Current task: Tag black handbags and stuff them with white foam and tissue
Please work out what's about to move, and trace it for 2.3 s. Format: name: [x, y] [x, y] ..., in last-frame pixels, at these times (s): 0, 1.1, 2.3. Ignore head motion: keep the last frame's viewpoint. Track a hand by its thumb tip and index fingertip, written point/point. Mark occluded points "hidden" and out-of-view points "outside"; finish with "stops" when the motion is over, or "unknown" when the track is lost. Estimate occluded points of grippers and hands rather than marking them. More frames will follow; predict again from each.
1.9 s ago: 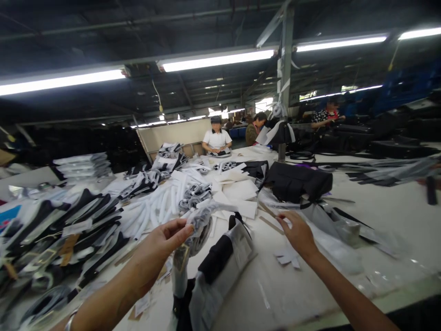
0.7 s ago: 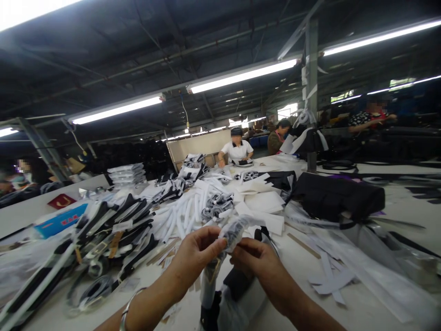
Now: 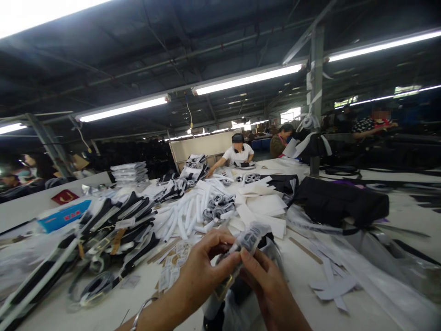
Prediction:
black handbag wrapped in white foam and tissue: [241, 292] [250, 275] [265, 267]
left hand: [240, 254]/[238, 247] [236, 258]/[238, 243] [227, 266]/[232, 249]
right hand: [243, 247]/[232, 243] [241, 260]/[233, 252] [237, 255]/[233, 260]

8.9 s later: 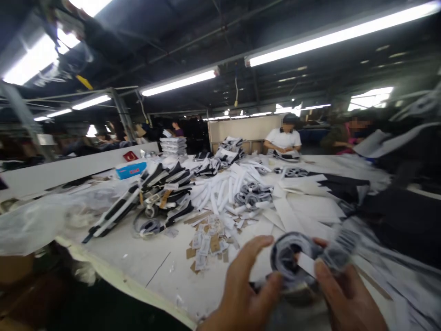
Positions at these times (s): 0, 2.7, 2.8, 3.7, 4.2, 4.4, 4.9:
black handbag wrapped in white foam and tissue: [303, 294] [257, 275] stops
brown hang tag with string: hidden hidden [210, 211] [295, 245] [311, 254] [313, 251] [298, 273]
left hand: [276, 274]/[269, 239] [210, 205]/[209, 204] [214, 198]/[213, 198] [290, 223]/[286, 220] [300, 221]/[292, 211] [307, 224]/[303, 217] [311, 225]/[304, 215]

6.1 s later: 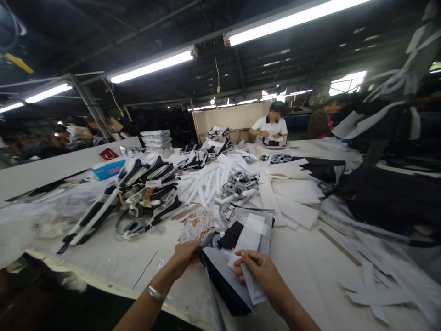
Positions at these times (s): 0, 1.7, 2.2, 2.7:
black handbag wrapped in white foam and tissue: [239, 260] hidden [285, 297] [294, 307]

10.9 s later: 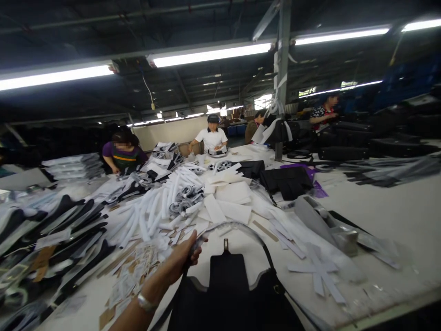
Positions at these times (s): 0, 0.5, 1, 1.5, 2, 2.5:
black handbag with gold clasp: [231, 308] [228, 322] outside outside [214, 288] [214, 288]
left hand: [198, 229]/[207, 243] [178, 268]/[192, 273] [160, 298]/[175, 299] [170, 271]/[177, 286] outside/[216, 284] [196, 324]/[215, 305]

